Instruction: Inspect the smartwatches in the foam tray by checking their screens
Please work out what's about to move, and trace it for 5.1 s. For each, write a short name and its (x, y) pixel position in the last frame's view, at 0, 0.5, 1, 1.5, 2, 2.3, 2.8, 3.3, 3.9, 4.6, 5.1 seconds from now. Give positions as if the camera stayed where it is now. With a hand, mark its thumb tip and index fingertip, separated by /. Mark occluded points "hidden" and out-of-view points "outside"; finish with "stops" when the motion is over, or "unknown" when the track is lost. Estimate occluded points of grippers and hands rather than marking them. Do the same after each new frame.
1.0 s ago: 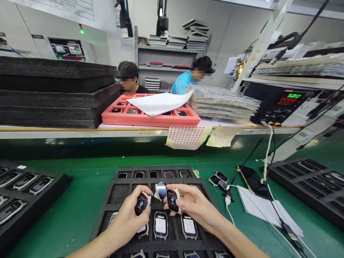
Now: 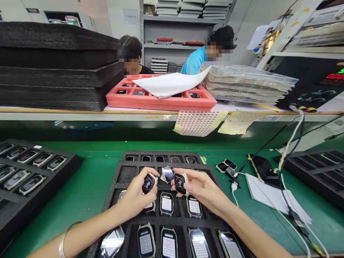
right hand: (185, 185)/(174, 170) (185, 186)/(173, 171) (181, 179)/(172, 164) (180, 179)/(171, 166) (179, 188)/(171, 173) (179, 191)/(171, 174) (180, 191)/(171, 173) (179, 193)/(169, 174) (179, 191)/(169, 174) (179, 189)/(169, 173) (180, 179)/(170, 165)

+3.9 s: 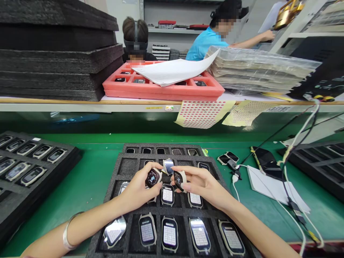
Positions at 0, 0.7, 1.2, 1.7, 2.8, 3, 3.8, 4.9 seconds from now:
left hand: (159, 183)/(163, 171) (157, 181)/(162, 171) (158, 174)/(163, 164) (157, 175)/(164, 165) (160, 181)/(162, 169) (161, 183)/(163, 171) (160, 185)/(164, 174) (160, 185)/(164, 174)
right hand: (182, 184)/(172, 167) (182, 182)/(172, 165) (183, 172)/(173, 158) (182, 172)/(173, 157) (182, 181)/(172, 164) (181, 185)/(172, 166) (181, 188)/(170, 170) (181, 190)/(170, 171)

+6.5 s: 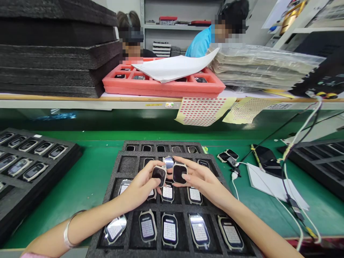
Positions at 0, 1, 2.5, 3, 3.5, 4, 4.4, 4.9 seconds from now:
silver strapless smartwatch: (180, 174) (180, 179) (179, 181) (178, 183) (180, 183) (178, 177) (181, 175) (182, 175)
left hand: (161, 180)/(166, 166) (163, 185)/(166, 174) (162, 184)/(165, 173) (161, 184)/(164, 173) (160, 183)/(164, 173) (163, 182)/(164, 165) stops
right hand: (183, 174)/(174, 156) (182, 185)/(173, 165) (181, 189)/(171, 169) (181, 189)/(170, 169) (182, 190)/(171, 170) (181, 181)/(170, 161) (182, 175)/(173, 156) (181, 174)/(173, 158)

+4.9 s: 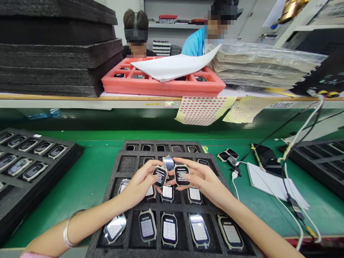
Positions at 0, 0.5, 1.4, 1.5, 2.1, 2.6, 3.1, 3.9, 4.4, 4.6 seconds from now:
silver strapless smartwatch: (159, 176) (159, 175) (159, 178) (158, 178) (144, 169) hidden hidden (129, 165) stops
silver strapless smartwatch: (182, 175) (185, 172) (186, 165) (187, 168) (187, 168) (187, 168) hidden hidden hidden hidden
silver smartwatch with yellow tab: (169, 163) (169, 163) (169, 163) (169, 163) (165, 164) (176, 162) (178, 158) (177, 166) (176, 171) (176, 170)
silver strapless smartwatch: (148, 161) (148, 161) (148, 161) (148, 161) (148, 161) (148, 161) (155, 163) (153, 169) stops
left hand: (160, 176)/(166, 166) (160, 180)/(163, 165) (167, 176)/(163, 168) (167, 176)/(163, 169) (149, 177)/(150, 158) (151, 165)/(147, 163) (158, 157)/(157, 161) (161, 172)/(163, 158) stops
right hand: (181, 174)/(173, 157) (182, 182)/(176, 156) (181, 169)/(173, 158) (178, 167)/(170, 158) (164, 167)/(163, 158) (173, 159)/(172, 162) (179, 148)/(170, 148) (182, 165)/(170, 151) (182, 172)/(168, 156) (181, 171)/(168, 155)

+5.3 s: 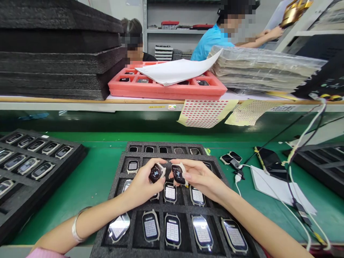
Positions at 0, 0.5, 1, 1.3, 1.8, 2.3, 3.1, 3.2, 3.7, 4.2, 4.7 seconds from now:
left hand: (163, 177)/(167, 163) (164, 179)/(169, 165) (164, 178)/(168, 164) (164, 178)/(167, 163) (166, 177)/(166, 160) (157, 164)/(162, 159) (163, 178)/(164, 165) (162, 179)/(165, 166) (163, 177)/(164, 163) (163, 178)/(165, 164) (163, 179)/(166, 165)
right hand: (183, 175)/(171, 161) (183, 177)/(170, 165) (182, 177)/(170, 166) (183, 177)/(171, 167) (183, 176)/(169, 163) (178, 190)/(174, 166) (184, 182)/(175, 161) (183, 183)/(175, 160) (184, 175)/(173, 160) (185, 172)/(173, 157) (186, 177)/(173, 165)

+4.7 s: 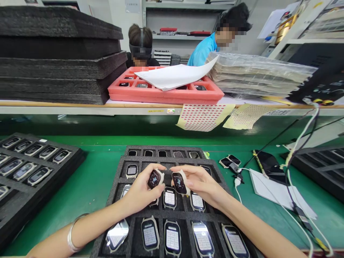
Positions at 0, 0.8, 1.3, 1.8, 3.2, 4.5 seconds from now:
silver smartwatch with yellow tab: (180, 183) (179, 183) (179, 184) (179, 184) (176, 173) (175, 174)
right hand: (185, 182)/(172, 169) (183, 184)/(172, 171) (185, 186)/(172, 172) (183, 183)/(170, 168) (176, 185)/(171, 159) (178, 177)/(169, 159)

